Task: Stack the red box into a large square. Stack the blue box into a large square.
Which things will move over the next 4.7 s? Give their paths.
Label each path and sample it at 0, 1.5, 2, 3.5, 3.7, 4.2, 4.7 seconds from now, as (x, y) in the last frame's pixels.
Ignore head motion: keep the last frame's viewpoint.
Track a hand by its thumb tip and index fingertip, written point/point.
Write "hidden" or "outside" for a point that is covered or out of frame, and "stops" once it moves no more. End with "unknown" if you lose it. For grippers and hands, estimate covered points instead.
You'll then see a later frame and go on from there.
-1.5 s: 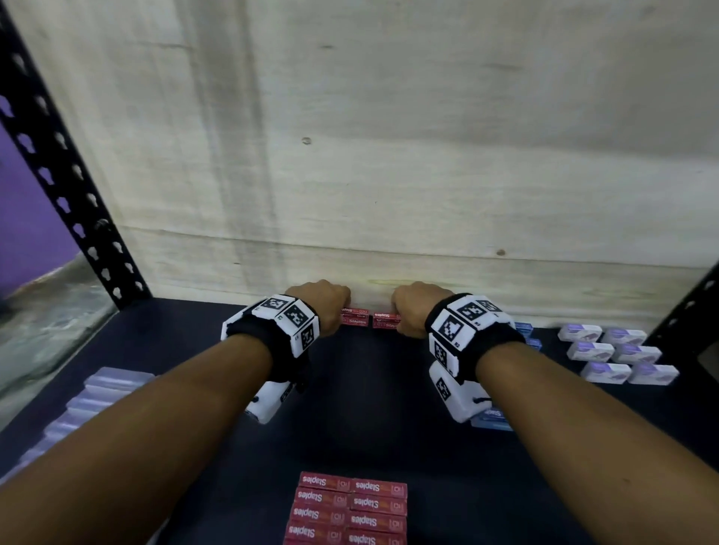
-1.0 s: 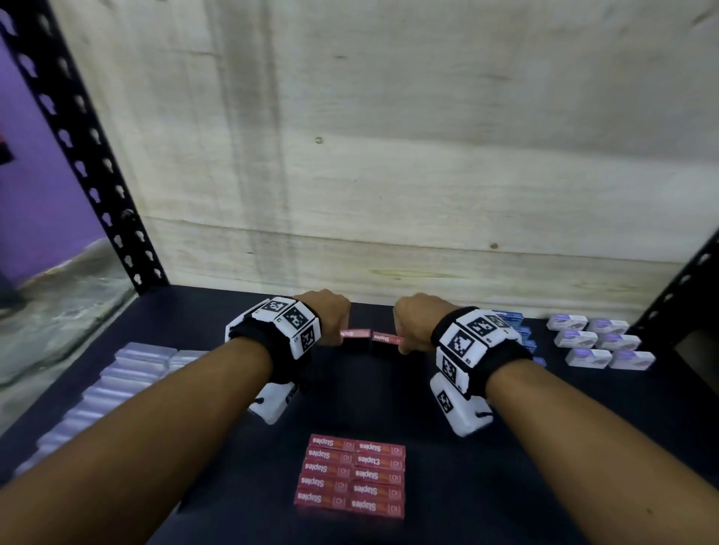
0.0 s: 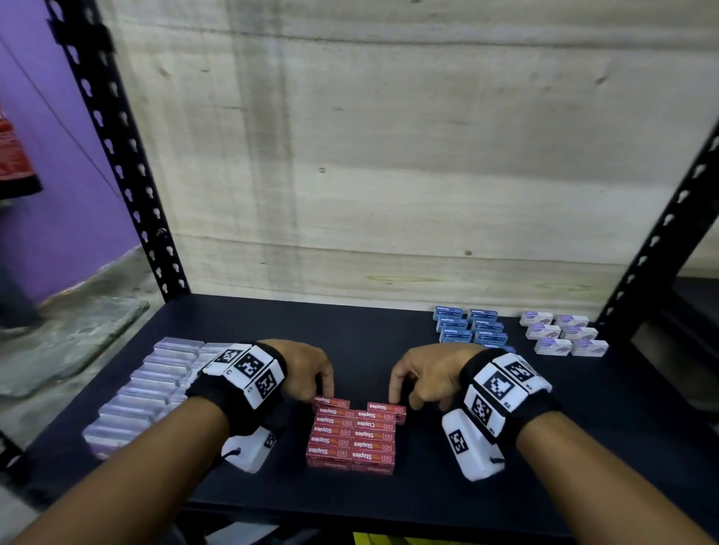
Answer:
red staples box: (331, 403) (347, 406) (311, 405) (284, 401) stops
red staples box: (386, 410) (377, 409) (342, 406) (326, 404) stops
block of red staples boxes: (352, 438) (355, 438) (322, 437) (273, 423) stops
blue staples box: hidden (464, 378) (464, 378) (473, 377) (470, 379) (474, 420) (458, 445)
blue staples box: (506, 376) (506, 376) (506, 376) (516, 381) (514, 382) (512, 413) (499, 453)
left hand: (311, 395)/(331, 399) (329, 468)/(357, 401) (291, 463)/(321, 401) (472, 375)/(477, 358) (465, 375)/(469, 364) (468, 416)/(472, 410) (455, 447)/(457, 437)
right hand: (411, 404)/(391, 402) (381, 481)/(392, 404) (347, 471)/(359, 408) (519, 377)/(510, 369) (518, 376)/(508, 371) (511, 410)/(506, 404) (501, 451)/(500, 444)

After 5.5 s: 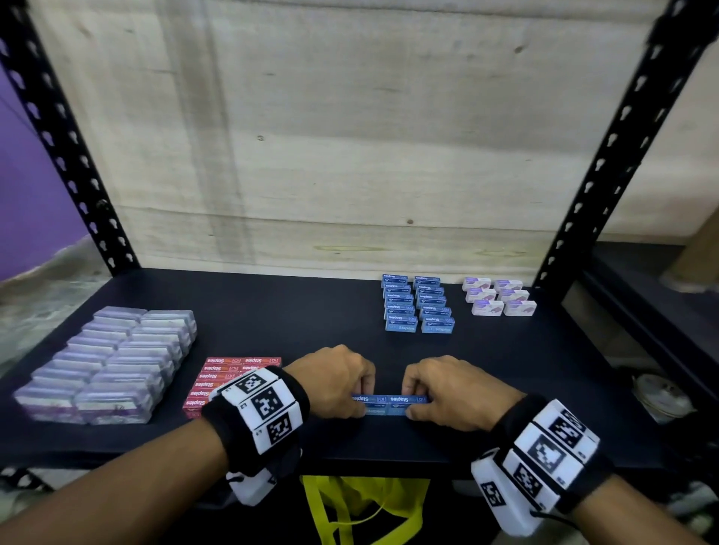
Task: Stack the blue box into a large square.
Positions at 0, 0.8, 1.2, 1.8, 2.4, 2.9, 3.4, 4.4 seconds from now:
blue staples box: (371, 406) (355, 405) stops
blue staples box: (401, 324) (401, 324) (401, 324) (404, 325) (349, 377) (340, 391) (347, 391) (356, 392)
blue staples box: (437, 325) (437, 325) (437, 325) (437, 326) (407, 381) (408, 394) (403, 394) (395, 394)
left hand: (365, 409)/(367, 398) (383, 392)/(372, 362) (404, 323)/(403, 305) (397, 325)/(397, 316) (345, 374)/(346, 365) (323, 392)/(339, 384) (335, 387)/(350, 384) (355, 365)/(360, 358)
right hand: (403, 413)/(407, 401) (399, 392)/(406, 375) (455, 330)/(454, 315) (451, 326)/(449, 317) (417, 379)/(417, 372) (425, 397)/(416, 386) (419, 391)/(406, 389) (422, 376)/(413, 370)

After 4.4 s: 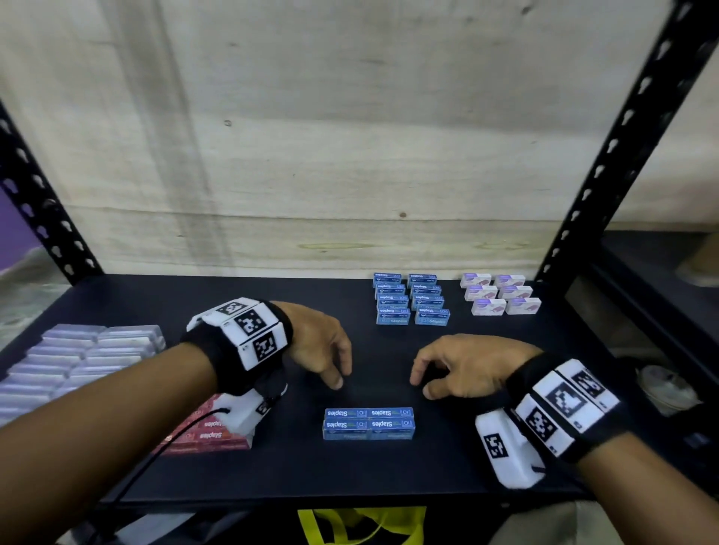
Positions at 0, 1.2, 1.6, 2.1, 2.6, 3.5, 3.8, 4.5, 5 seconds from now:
blue staples box: (392, 318) (382, 332) (334, 388) (327, 407) (333, 407) (346, 405) stops
blue staples box: (431, 318) (428, 323) (396, 390) (396, 405) (391, 404) stops
blue staples box: (391, 302) (391, 302) (391, 302) (391, 302) (391, 302) (391, 302) (391, 302) (394, 305) (354, 359)
blue staples box: (427, 302) (427, 302) (427, 302) (427, 302) (427, 302) (427, 302) (427, 302) (427, 304) (401, 360)
left hand: (344, 384)/(350, 373) (371, 326)/(370, 320) (324, 383)/(326, 375) (308, 405)/(330, 396) (319, 400)/(339, 397) (326, 399)/(348, 384) (352, 333)/(355, 322) (383, 301)/(387, 294) (343, 358)/(343, 349)
right hand: (420, 393)/(410, 385) (442, 324)/(441, 320) (408, 390)/(405, 380) (419, 401)/(404, 398) (409, 400)/(397, 398) (417, 391)/(394, 384) (436, 340)/(424, 339) (439, 305)/(434, 299) (411, 366)/(410, 356)

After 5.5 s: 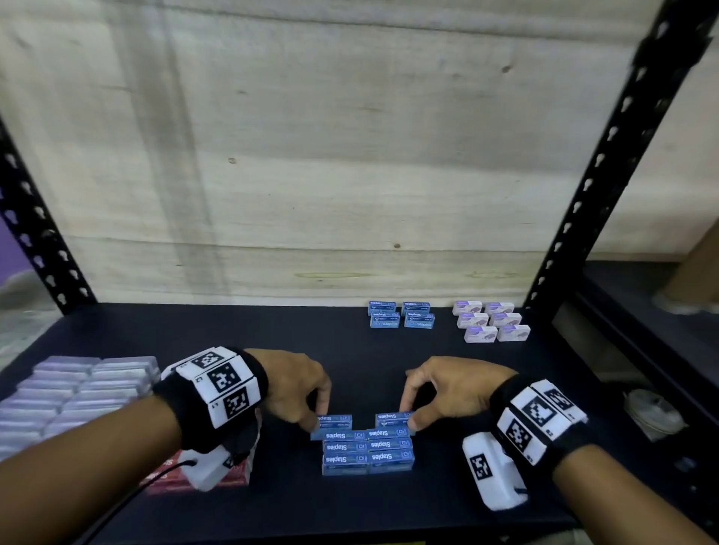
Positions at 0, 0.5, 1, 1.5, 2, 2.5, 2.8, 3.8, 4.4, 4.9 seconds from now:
blue staples box: (384, 321) (384, 321) (384, 321) (384, 321) (387, 319) (387, 324) (368, 350) (334, 417) (335, 418) (344, 416)
blue staples box: (419, 321) (419, 321) (419, 321) (419, 321) (420, 319) (416, 321) (407, 340) (397, 413) (397, 416) (386, 414)
left hand: (321, 430)/(324, 417) (319, 424)/(340, 417) (328, 422)/(346, 418) (336, 403)/(342, 391) (381, 323)/(380, 307) (375, 323)/(373, 315) (356, 358)/(353, 345) (318, 424)/(326, 411) (319, 418)/(337, 411) (331, 417)/(347, 413)
right hand: (407, 429)/(401, 416) (417, 423)/(395, 419) (402, 420)/(386, 418) (413, 411)/(393, 401) (435, 322)/(431, 314) (433, 318)/(429, 313) (419, 342)/(422, 339) (412, 417)/(407, 407) (416, 409)/(397, 411) (403, 411)/(385, 413)

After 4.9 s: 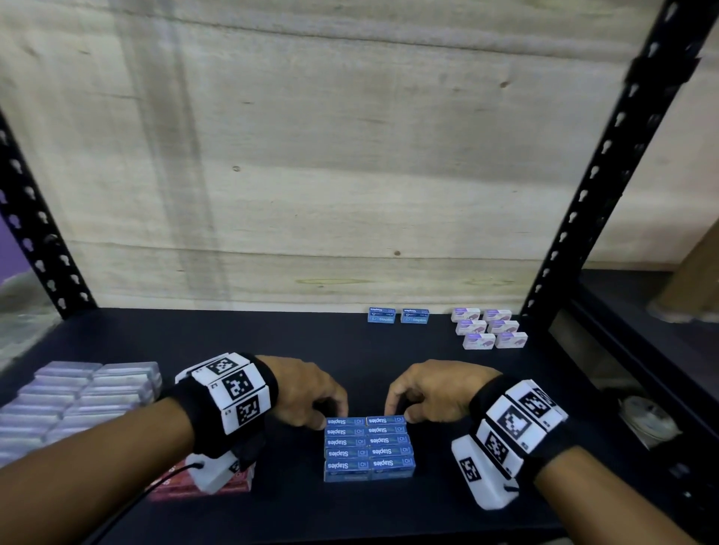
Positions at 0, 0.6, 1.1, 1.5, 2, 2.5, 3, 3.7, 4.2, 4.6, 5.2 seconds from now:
blue staples box: (381, 315) (381, 315) (381, 315) (385, 316) (374, 335) (344, 391) (327, 415) (335, 415) (346, 413) stops
blue staples box: (415, 316) (415, 316) (415, 316) (412, 316) (404, 332) (395, 387) (399, 410) (398, 413) (390, 412) stops
left hand: (332, 423)/(348, 419) (328, 422)/(348, 404) (361, 325)/(360, 309) (381, 316)/(380, 306) (367, 343)/(367, 331) (333, 402)/(336, 389) (310, 424)/(331, 409) (320, 413)/(341, 409) (333, 411)/(353, 409) (333, 412)/(357, 406) (332, 418)/(355, 408)
right hand: (403, 418)/(386, 419) (415, 409)/(387, 400) (417, 329)/(416, 328) (420, 320)/(418, 310) (415, 335)/(409, 332) (401, 396)/(397, 385) (412, 416)/(398, 405) (416, 408)/(397, 409) (407, 409)/(389, 410) (405, 410)/(385, 409) (407, 417)/(386, 411)

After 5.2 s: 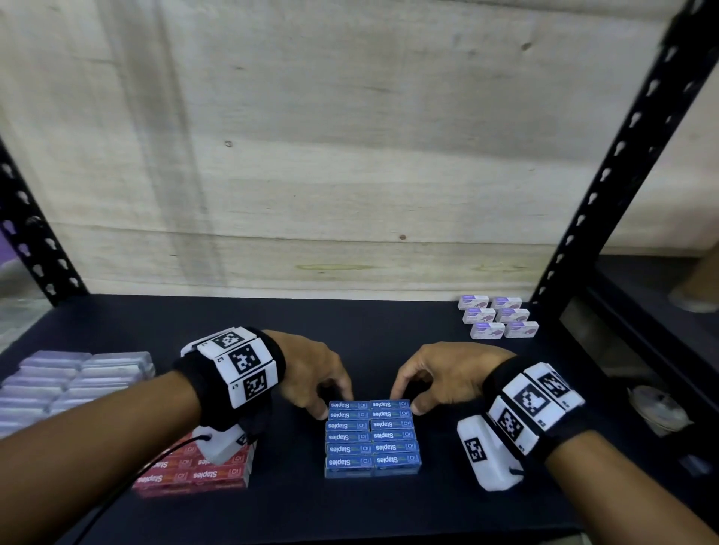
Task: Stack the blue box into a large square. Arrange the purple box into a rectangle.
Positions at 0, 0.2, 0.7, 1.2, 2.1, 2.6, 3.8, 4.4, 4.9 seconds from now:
blue staples box: (348, 467) (348, 467) (348, 467) (349, 468) (342, 471) (314, 476) hidden hidden hidden
blue staples box: (397, 465) (397, 465) (397, 465) (396, 464) (383, 468) (356, 472) hidden hidden hidden
blue staples box: (348, 449) (348, 449) (348, 449) (349, 451) (342, 454) (313, 459) hidden hidden hidden
blue staples box: (395, 447) (395, 447) (395, 447) (395, 448) (384, 451) (356, 455) hidden hidden hidden
blue staples box: (348, 437) (348, 437) (348, 437) (349, 438) (342, 441) (313, 446) hidden hidden hidden
blue staples box: (394, 435) (394, 435) (394, 435) (394, 435) (383, 439) (356, 444) hidden hidden hidden
blue staples box: (348, 426) (348, 426) (348, 426) (349, 426) (342, 430) (313, 435) hidden hidden hidden
blue staples box: (392, 424) (392, 424) (392, 424) (393, 426) (382, 432) (355, 436) hidden hidden hidden
blue staples box: (348, 416) (348, 416) (348, 416) (350, 415) (343, 420) (315, 424) hidden hidden hidden
blue staples box: (391, 414) (391, 414) (391, 414) (391, 414) (381, 418) (355, 422) hidden hidden hidden
blue staples box: (349, 406) (349, 405) (349, 405) (350, 405) (343, 412) (316, 414) hidden hidden hidden
blue staples box: (390, 405) (390, 403) (390, 403) (391, 405) (381, 409) (355, 413) hidden hidden hidden
small purple and white box: (486, 330) (486, 330) (486, 330) (486, 330) (486, 330) (486, 330) (496, 329) (502, 339) (521, 419)
small purple and white box: (521, 329) (521, 329) (521, 329) (521, 329) (521, 329) (521, 329) (522, 328) (530, 339) (551, 416)
left hand: (333, 412)/(357, 401) (324, 402)/(356, 394) (316, 415)/(357, 382) (329, 432)/(357, 402) (325, 486)/(339, 413) (297, 490)/(314, 415) (488, 332)/(487, 317) (499, 341)/(495, 332) (513, 427)/(511, 412)
right hand: (412, 411)/(390, 404) (424, 403)/(394, 396) (419, 420)/(397, 389) (412, 424)/(394, 405) (400, 478)/(387, 411) (370, 483)/(367, 418) (534, 330)/(517, 323) (535, 339)/(534, 336) (559, 421)/(552, 412)

